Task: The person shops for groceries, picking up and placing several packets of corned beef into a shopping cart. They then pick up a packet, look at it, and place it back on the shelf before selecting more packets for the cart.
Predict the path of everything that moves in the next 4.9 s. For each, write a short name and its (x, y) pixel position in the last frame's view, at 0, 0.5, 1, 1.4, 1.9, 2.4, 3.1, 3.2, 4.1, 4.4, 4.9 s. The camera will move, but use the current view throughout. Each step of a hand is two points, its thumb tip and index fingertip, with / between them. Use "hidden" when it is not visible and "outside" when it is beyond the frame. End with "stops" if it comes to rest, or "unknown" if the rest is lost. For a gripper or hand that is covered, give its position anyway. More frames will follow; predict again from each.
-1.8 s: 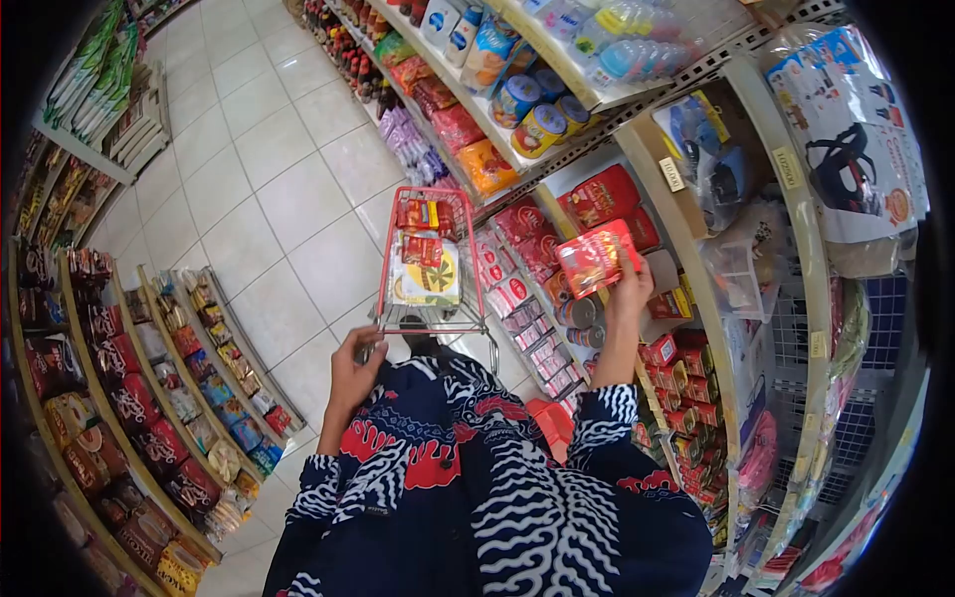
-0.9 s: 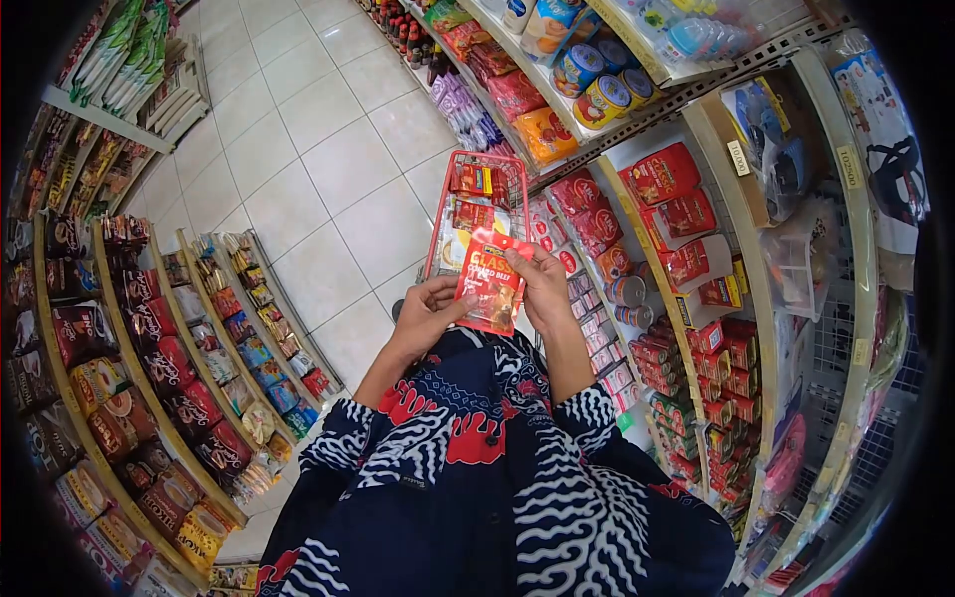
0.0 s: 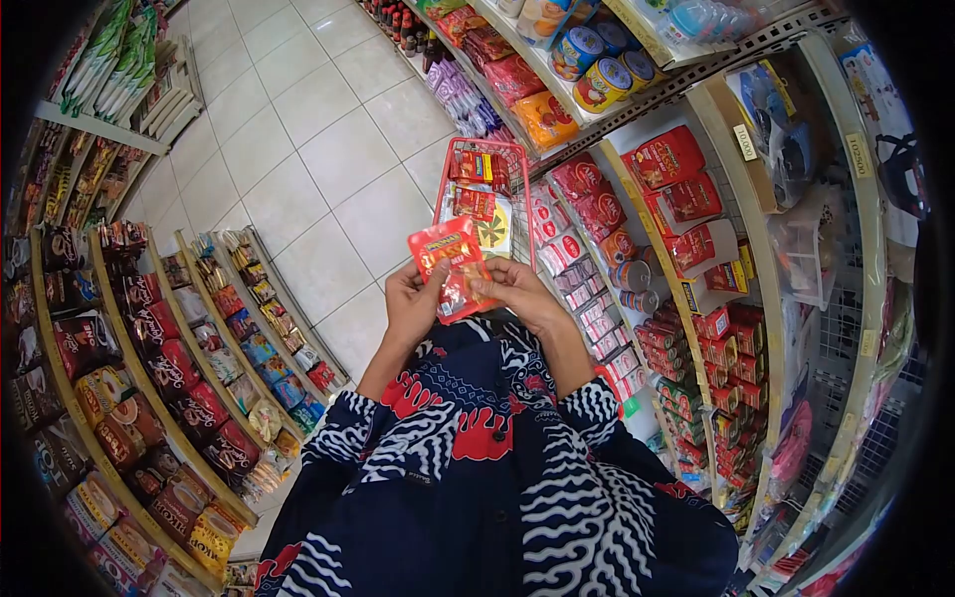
small red-rimmed shopping cart: (485, 212) (477, 203) (481, 160) (479, 161) (496, 164) (511, 192) (491, 203) (491, 204) (488, 201) (481, 186) (474, 163)
red corned beef packet: (455, 269) (496, 219) (500, 177) (501, 179) (502, 173) (502, 173) (502, 173) (502, 173) (502, 173) (502, 173) hidden
red corned beef packet: hidden hidden hidden hidden hidden hidden (690, 201) (694, 200) (543, 218) (495, 216) (499, 180)
left hand: (446, 265)/(451, 263) (447, 275)/(434, 272) (420, 266)/(414, 266) (417, 270)/(411, 270) (423, 268)/(411, 271) (439, 274)/(429, 275) (431, 271)/(423, 271) (431, 270)/(423, 269) (434, 274)/(421, 276) (422, 274)/(412, 280) (411, 274)/(406, 277)
right hand: (475, 281)/(468, 272) (521, 229)/(514, 225) (510, 199)/(505, 197) (511, 190)/(504, 192) (487, 199)/(483, 205) (684, 194)/(691, 185) (708, 205)/(711, 201) (714, 205)/(717, 202) (549, 225)/(547, 225) (503, 225)/(503, 226) (503, 194)/(502, 192)

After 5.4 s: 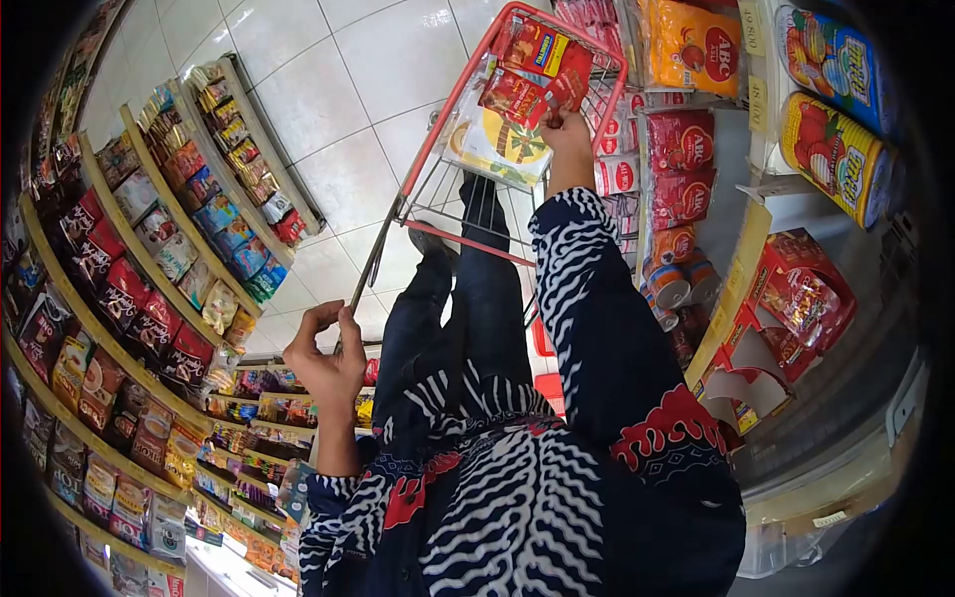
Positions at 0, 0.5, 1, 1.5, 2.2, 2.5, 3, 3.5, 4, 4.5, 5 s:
small red-rimmed shopping cart: (515, 127) (521, 125) (529, 122) (524, 124) (512, 161) (513, 203) (490, 315) (490, 298) (508, 275) (542, 231) (544, 121)
red corned beef packet: (803, 291) (803, 291) (803, 291) (803, 291) (803, 291) (803, 291) (803, 291) (805, 312) (808, 356) (475, 218) (470, 138)
left hand: (344, 311)/(339, 308) (344, 308)/(340, 310) (344, 308)/(341, 309) (343, 309)/(339, 308) (361, 320)/(362, 311) (375, 326)/(382, 323) (354, 351)/(352, 332) (347, 342)/(343, 324) (348, 329)/(351, 313) (341, 323)/(343, 308) (336, 318)/(338, 313)
right hand: (566, 105)/(562, 100) (577, 96)/(570, 91) (576, 110)/(568, 105) (581, 111)/(575, 102) (483, 238)/(499, 233) (482, 283)/(482, 282) (732, 376)/(745, 376) (787, 342)/(818, 356) (775, 376)/(804, 378) (479, 229)/(486, 217) (511, 120)/(530, 131)

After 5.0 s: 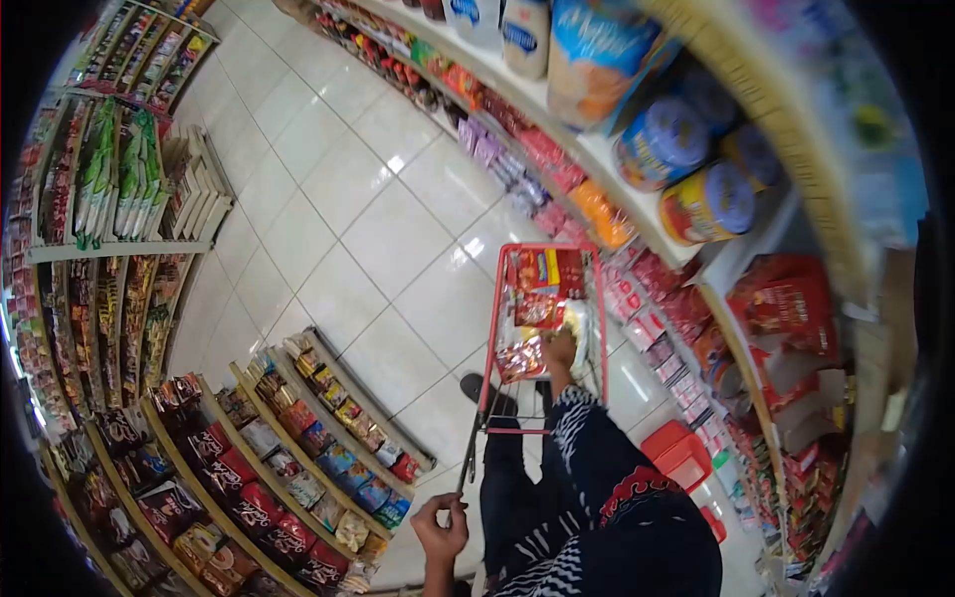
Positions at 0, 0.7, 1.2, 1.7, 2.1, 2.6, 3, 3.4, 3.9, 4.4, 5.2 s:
small red-rimmed shopping cart: (546, 331) (546, 329) (547, 330) (548, 328) (549, 327) (550, 329) (551, 330) (555, 331) (562, 338) (581, 354) (568, 397)
red corned beef packet: (521, 358) (526, 360) (526, 360) (526, 360) (526, 360) (526, 360) (526, 360) (530, 347) (535, 322) (528, 308) (528, 308)
red corned beef packet: (539, 310) (536, 310) (544, 319) (564, 327) (559, 335) (566, 327) stops
left hand: (455, 501)/(456, 498) (468, 504)/(468, 507) (467, 505)/(467, 504) (464, 508)/(463, 506) (465, 507)/(464, 507) (466, 507)/(464, 505) (468, 505)/(467, 504) (468, 505)/(468, 504) (467, 508)/(468, 504) (470, 505)/(475, 500) (483, 503)/(492, 499)
right hand: (541, 332)/(559, 333) (551, 320)/(557, 317) (560, 330)/(560, 326) (566, 340)/(565, 338) (561, 348)/(567, 346) (575, 344)/(573, 341) (555, 355)/(566, 353) (541, 351)/(549, 346) (552, 324)/(549, 323) (551, 339)/(548, 341) (593, 438)/(590, 437)

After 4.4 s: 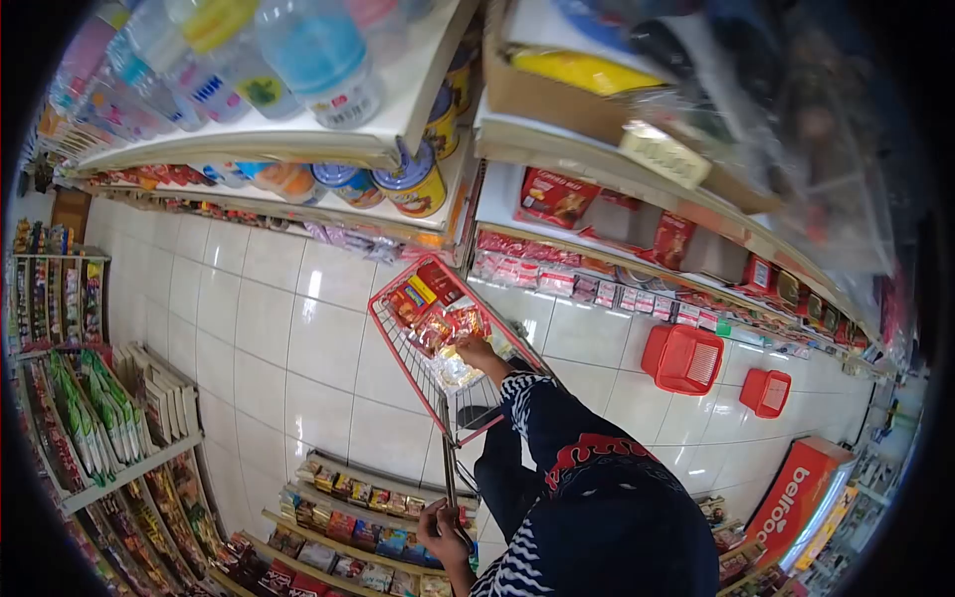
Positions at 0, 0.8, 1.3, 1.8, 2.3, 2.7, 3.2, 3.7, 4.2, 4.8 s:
small red-rimmed shopping cart: (451, 343) (462, 382) (427, 424) (422, 395) (411, 348) (413, 345) (445, 365) (424, 414) (418, 442) (426, 416)
red corned beef packet: (467, 322) (467, 322) (467, 322) (467, 322) (466, 322) (469, 326) (626, 273) (701, 230) (676, 203) (678, 236)
right hand: (453, 344)/(456, 346) (535, 399)/(535, 400) (621, 242)/(616, 234) (485, 361)/(487, 362) (474, 327)/(482, 333) (474, 333)/(484, 330) (657, 284)/(659, 274) (711, 234)/(714, 222) (697, 183)/(704, 172) (555, 252)/(565, 227)

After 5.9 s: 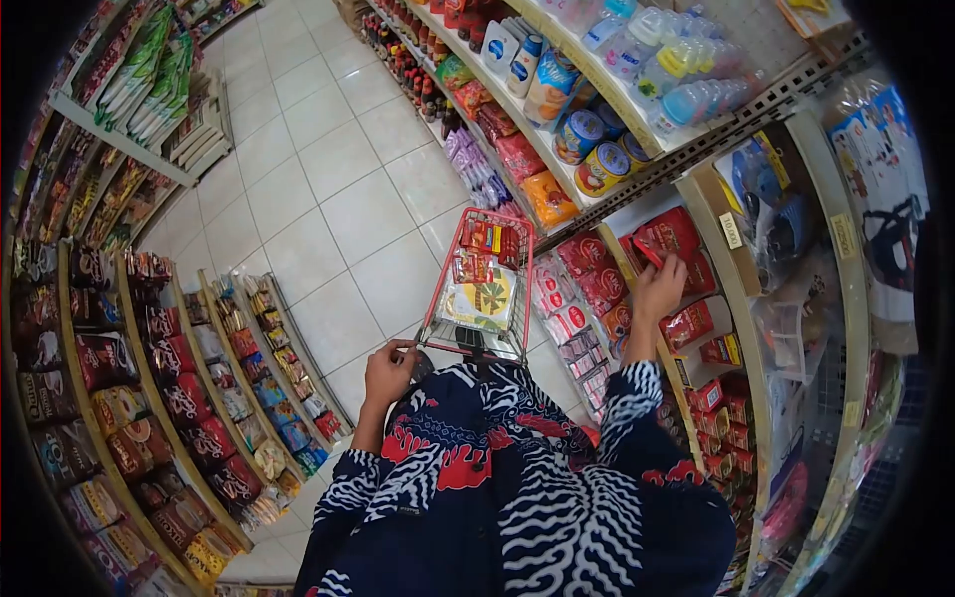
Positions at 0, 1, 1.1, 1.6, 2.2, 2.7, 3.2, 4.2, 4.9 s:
small red-rimmed shopping cart: (482, 287) (463, 261) (464, 261) (487, 250) (486, 269) (466, 277) (466, 277) (473, 246) (486, 247)
red corned beef packet: (651, 252) (465, 268) (466, 266) (469, 263) (469, 263) (469, 263) (469, 263) hidden hidden
red corned beef packet: hidden (652, 234) (652, 234) (652, 234) (660, 241) (660, 245) (579, 243) (476, 286) (473, 267)
right hand: (652, 262)/(663, 256) (477, 276)/(479, 281) (479, 274)/(480, 278) (509, 284)/(513, 280) (664, 249)/(690, 240) (658, 263)/(681, 253) (591, 244)/(604, 237) (486, 293)/(485, 295) (477, 298)/(480, 303)

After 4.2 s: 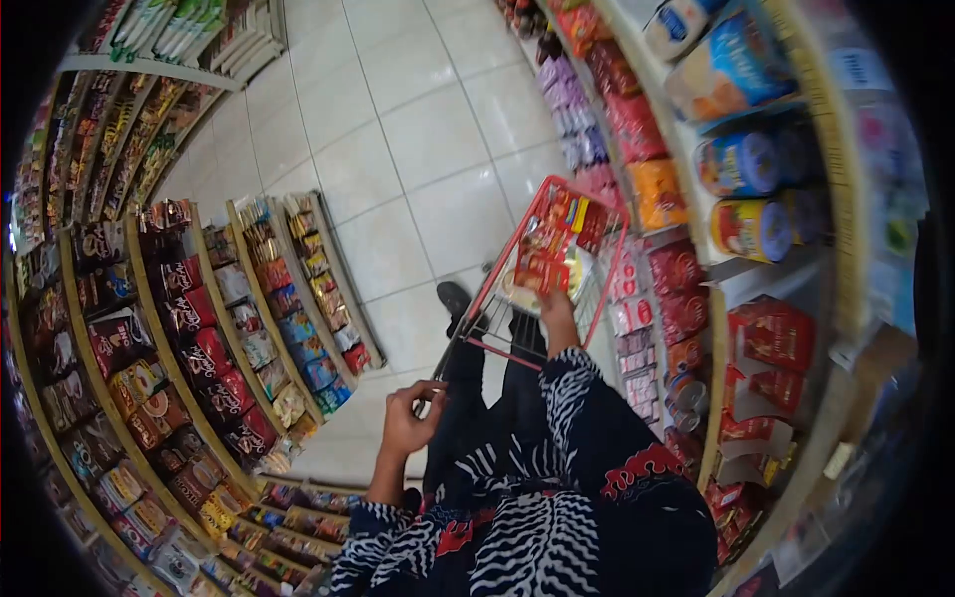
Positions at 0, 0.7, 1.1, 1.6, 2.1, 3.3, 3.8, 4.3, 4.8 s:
small red-rimmed shopping cart: (545, 272) (562, 265) (575, 307) (546, 326) (514, 338) (542, 354) (541, 364) (564, 306) (574, 297)
red corned beef packet: (542, 273) (544, 247) (544, 247) (544, 247) (544, 247) hidden hidden hidden hidden
red corned beef packet: (773, 334) (773, 334) (773, 334) (767, 339) (770, 345) (487, 326) (582, 278) (543, 291) (543, 278)
left hand: (442, 394)/(444, 388) (443, 402)/(447, 397) (451, 405)/(451, 399) (449, 399)/(448, 391) (447, 410)/(444, 390) (442, 407)/(443, 378) (438, 414)/(443, 391) (469, 403)/(462, 393) (467, 402)/(462, 397)
right hand: (552, 283)/(550, 282) (541, 277)/(543, 282) (665, 322)/(667, 317) (769, 377)/(805, 375) (769, 383)/(791, 379) (474, 365)/(532, 311) (577, 312)/(593, 297) (551, 300)/(547, 299) (544, 286)/(544, 285)

